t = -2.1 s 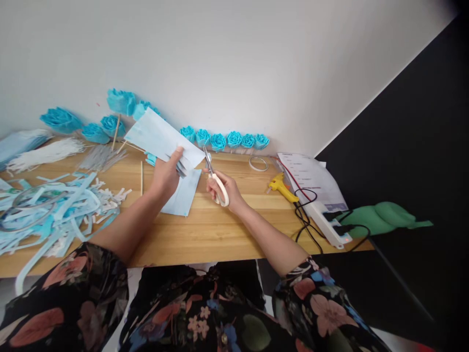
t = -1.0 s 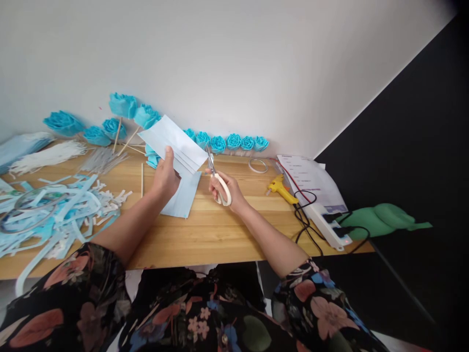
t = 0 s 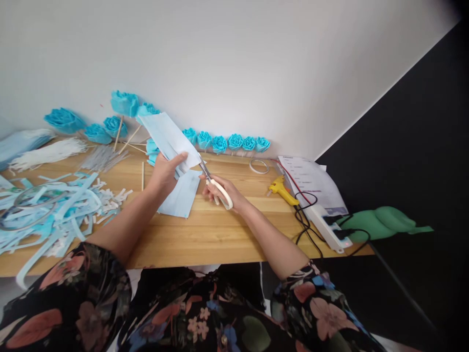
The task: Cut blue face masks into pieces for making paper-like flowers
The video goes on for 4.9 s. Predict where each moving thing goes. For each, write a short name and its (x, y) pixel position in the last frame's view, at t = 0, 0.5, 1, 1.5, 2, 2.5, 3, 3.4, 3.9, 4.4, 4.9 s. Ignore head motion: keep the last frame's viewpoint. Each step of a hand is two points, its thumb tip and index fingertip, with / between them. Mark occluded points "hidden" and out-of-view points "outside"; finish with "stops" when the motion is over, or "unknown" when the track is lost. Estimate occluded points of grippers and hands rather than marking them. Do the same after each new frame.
light blue face mask: (171, 141) (176, 143) (176, 143) (177, 145) (177, 144) (178, 144) stops
left hand: (190, 152)/(183, 147) (192, 155)/(185, 148) (192, 155)/(186, 148) (194, 157)/(186, 149) (194, 157)/(187, 149) (194, 157)/(186, 150) (193, 157)/(186, 149) (196, 157)/(191, 152) (200, 162)/(194, 155) stops

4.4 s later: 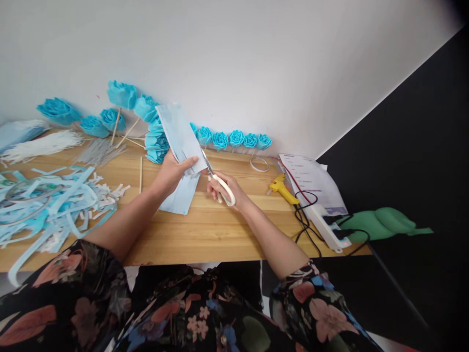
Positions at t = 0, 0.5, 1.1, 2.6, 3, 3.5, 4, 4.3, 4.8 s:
right hand: (207, 180)/(201, 176) (207, 180)/(200, 174) (205, 181)/(200, 174) (207, 179)/(214, 157) stops

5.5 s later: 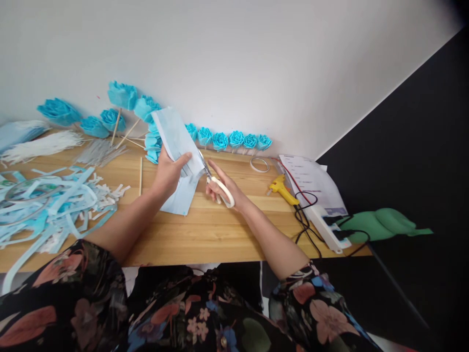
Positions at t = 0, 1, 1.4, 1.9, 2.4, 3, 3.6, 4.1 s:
light blue face mask: (178, 141) (190, 147) (191, 148) (192, 148) (191, 149) (191, 150) (190, 153) (189, 154)
left hand: (193, 153)/(179, 141) (200, 160)/(188, 144) (201, 162)/(189, 145) (203, 163)/(190, 146) (204, 163)/(191, 148) (204, 162)/(192, 149) (201, 159)/(190, 147) (200, 158)/(189, 145)

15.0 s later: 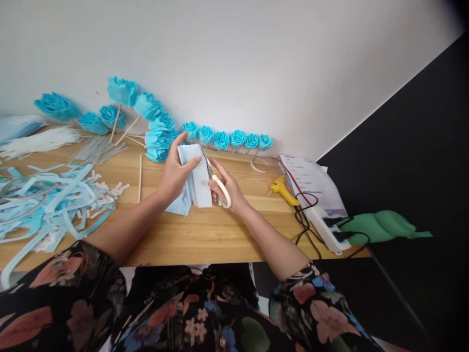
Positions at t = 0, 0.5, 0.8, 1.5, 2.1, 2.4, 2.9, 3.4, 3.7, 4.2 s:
white-handled scissors: (214, 177) (214, 177) (214, 178) (214, 179) (217, 176) (219, 176) (219, 175) (219, 175) (219, 175) (228, 168)
light blue face mask: (196, 174) (194, 174) (193, 175) (197, 176) (200, 177) (203, 179) (203, 179) (202, 179) (202, 179) (207, 173)
right hand: (205, 180)/(211, 160) (206, 181)/(209, 159) (207, 181)/(208, 160) (207, 182)/(209, 160) (211, 178)/(213, 158) (214, 178)/(213, 156) (212, 176)/(213, 157) (211, 176)/(214, 156) (210, 176)/(215, 156) (220, 166)/(225, 150)

